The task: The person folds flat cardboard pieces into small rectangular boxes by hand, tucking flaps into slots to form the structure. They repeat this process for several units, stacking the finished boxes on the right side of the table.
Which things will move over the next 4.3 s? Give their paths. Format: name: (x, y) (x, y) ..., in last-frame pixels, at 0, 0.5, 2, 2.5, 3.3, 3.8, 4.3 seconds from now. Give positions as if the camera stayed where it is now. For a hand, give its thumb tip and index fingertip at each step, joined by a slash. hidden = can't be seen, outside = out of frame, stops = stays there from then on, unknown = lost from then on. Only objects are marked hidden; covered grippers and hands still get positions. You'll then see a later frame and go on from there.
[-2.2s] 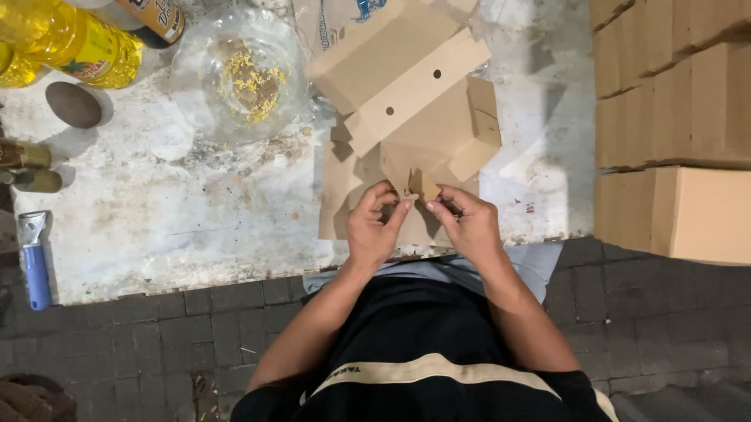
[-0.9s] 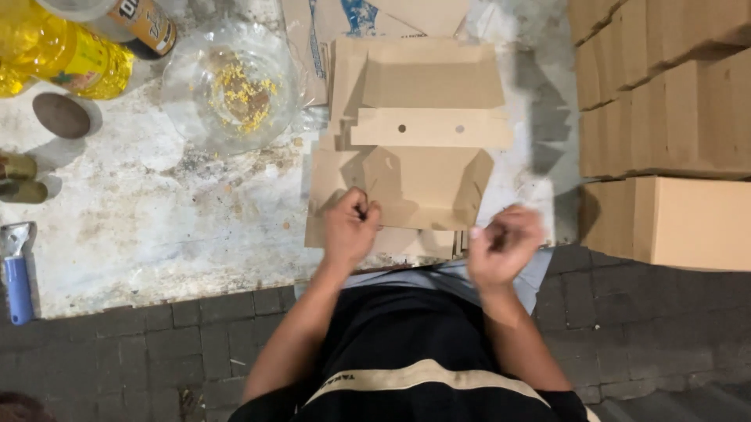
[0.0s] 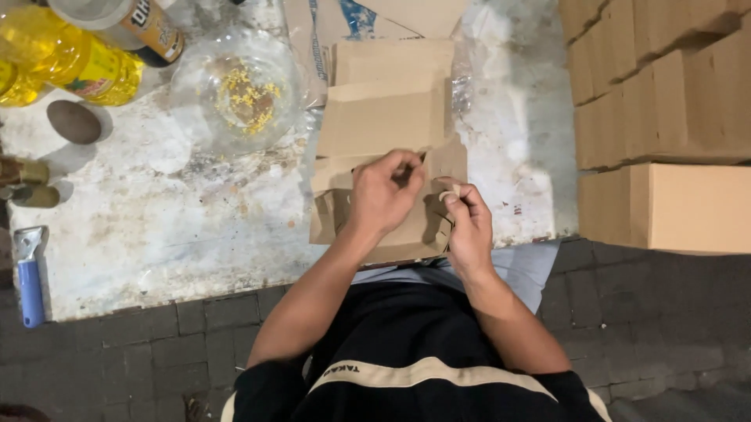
brown cardboard box with two holes: (387, 158) (373, 180) (423, 141) (453, 182) (461, 202) (446, 203) (438, 206)
left hand: (421, 169)/(421, 167) (420, 207)/(424, 210) (361, 176)/(338, 149) (420, 240)/(431, 216) (440, 214)/(441, 216) (404, 200)/(390, 165) (380, 204)/(383, 149)
right hand: (452, 194)/(448, 198) (425, 197)/(430, 204) (476, 181)/(492, 171) (463, 198)/(473, 198) (438, 216)/(454, 192) (465, 215)/(497, 173) (506, 186)/(494, 148)

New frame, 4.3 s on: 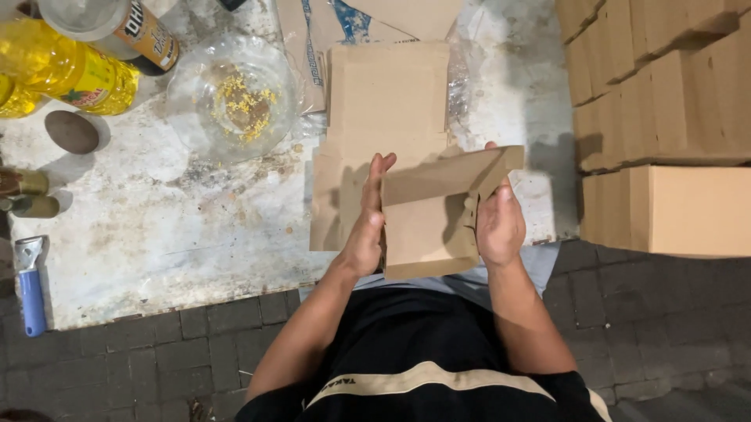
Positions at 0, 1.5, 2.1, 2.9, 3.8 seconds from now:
brown cardboard box with two holes: (434, 211) (389, 184) (395, 180) (424, 174) (441, 169)
left hand: (375, 211)/(377, 155) (430, 217)/(429, 217) (432, 221)/(444, 224) (415, 224)/(423, 222) (426, 220)/(423, 216)
right hand: (503, 190)/(490, 151) (440, 223)/(446, 219) (442, 222)/(464, 197) (474, 252)/(456, 206) (444, 214)/(442, 215)

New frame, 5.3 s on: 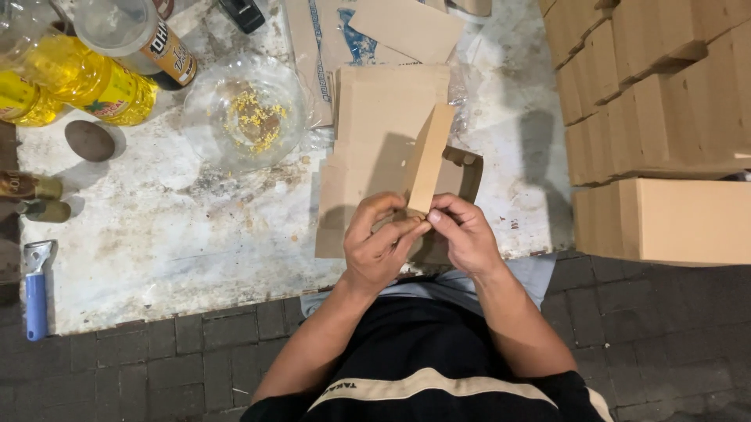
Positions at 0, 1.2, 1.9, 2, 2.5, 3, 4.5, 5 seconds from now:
brown cardboard box with two holes: (437, 170) (402, 208) (436, 205) (448, 202) (646, 261) outside (706, 216) (706, 216)
left hand: (426, 218)/(419, 218) (373, 238)/(368, 223) (416, 259)/(408, 236) (431, 257)/(426, 237) (628, 348)/(623, 344) (664, 271)/(694, 270) (438, 259)/(439, 246) (431, 242)/(426, 252)
right hand: (430, 211)/(422, 205) (407, 245)/(420, 193) (437, 258)/(447, 218) (443, 258)/(456, 220) (570, 345)/(623, 309) (566, 307)/(572, 299) (455, 204)/(461, 188) (451, 201)/(452, 201)

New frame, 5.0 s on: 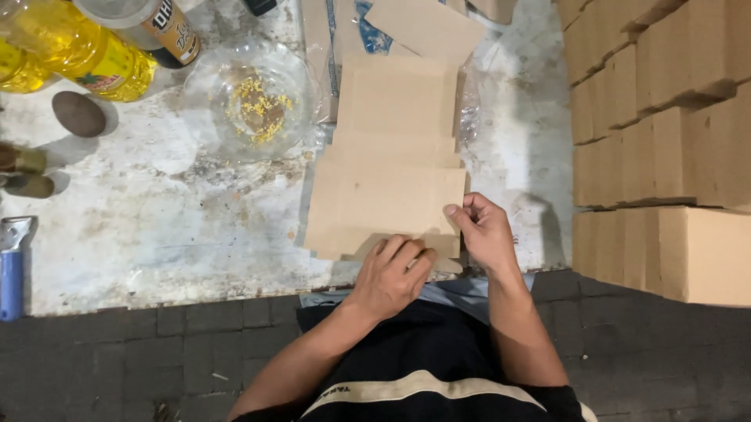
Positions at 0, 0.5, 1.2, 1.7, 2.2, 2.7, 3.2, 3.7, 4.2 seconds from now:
brown folding cardboard box: (390, 162) (405, 157) (398, 154) (420, 153) (406, 157) (409, 154) (419, 143) (478, 157) (431, 166)
left hand: (431, 255)/(425, 265) (433, 244)/(432, 250) (433, 228)/(436, 212) (378, 220)/(356, 202) (370, 207)/(372, 213) (408, 234)/(391, 221) (408, 237)/(395, 213) (414, 239)/(413, 227) (383, 208)/(370, 219)
right hand: (452, 211)/(453, 212) (442, 237)/(449, 224) (440, 236)/(439, 229) (468, 213)/(474, 222) (412, 262)/(406, 244) (436, 230)/(443, 237) (421, 241)/(422, 233) (425, 242)/(417, 229) (485, 294)/(481, 287)

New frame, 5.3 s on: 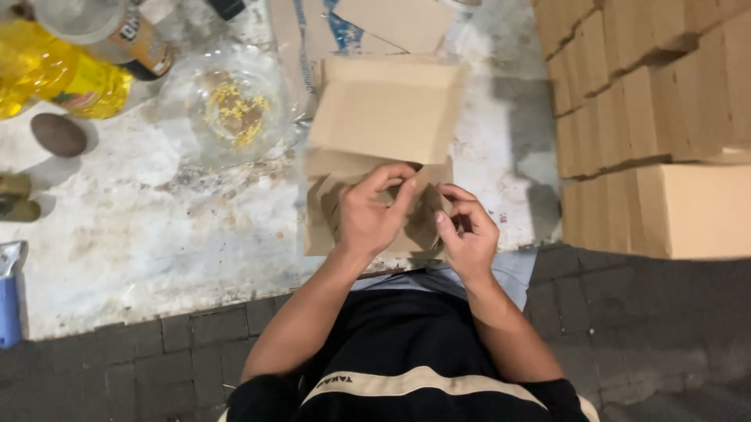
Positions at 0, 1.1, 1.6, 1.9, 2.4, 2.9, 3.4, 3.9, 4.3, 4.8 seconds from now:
brown folding cardboard box: (385, 152) (364, 187) (406, 172) (421, 156) (421, 189) (441, 211) (464, 218) (435, 187) (401, 219) (404, 201)
left hand: (414, 181)/(414, 175) (411, 206)/(414, 204) (416, 220)/(404, 205) (380, 200)/(354, 170) (397, 232)/(393, 231) (403, 221)/(396, 217) (436, 221)/(436, 221) (430, 227)/(436, 224) (331, 201)/(331, 155) (359, 199)/(361, 211)
right hand: (434, 213)/(447, 218) (425, 209)/(425, 216) (458, 195)/(466, 194) (469, 181)/(471, 170) (438, 204)/(454, 190) (436, 217)/(444, 202) (439, 221)/(463, 197) (438, 229)/(480, 202) (455, 196)/(501, 153) (447, 195)/(445, 171)

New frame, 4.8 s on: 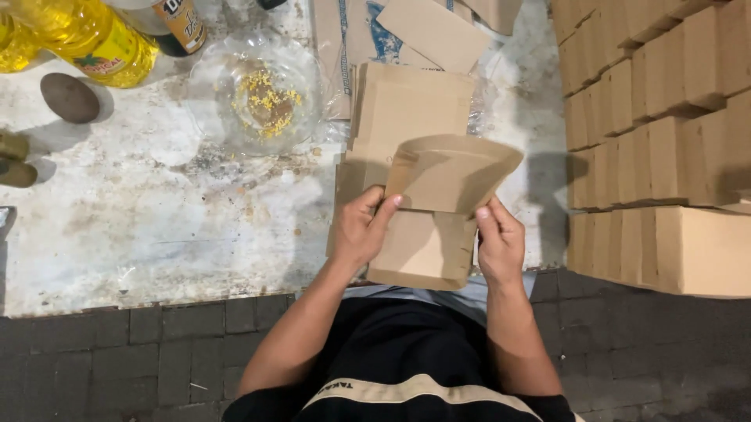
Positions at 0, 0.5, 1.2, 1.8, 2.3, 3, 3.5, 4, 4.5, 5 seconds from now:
brown folding cardboard box: (437, 209) (486, 185) (463, 192) (430, 186) (444, 214) (510, 195) (514, 204) (457, 187) (407, 148) (430, 156)
left hand: (396, 201)/(394, 214) (497, 218)/(480, 204) (501, 231)/(503, 229) (472, 222)/(473, 225) (409, 180)/(401, 153) (485, 235)/(494, 234) (487, 229)/(492, 227) (407, 196)/(402, 197) (344, 173)/(333, 147) (398, 191)/(412, 169)
right hand: (478, 207)/(478, 184) (497, 215)/(545, 204) (504, 233)/(506, 232) (467, 229)/(475, 224) (524, 210)/(525, 203) (488, 231)/(496, 227) (469, 226)/(475, 216) (436, 226)/(452, 190) (445, 212)/(473, 178) (425, 207)/(457, 170)

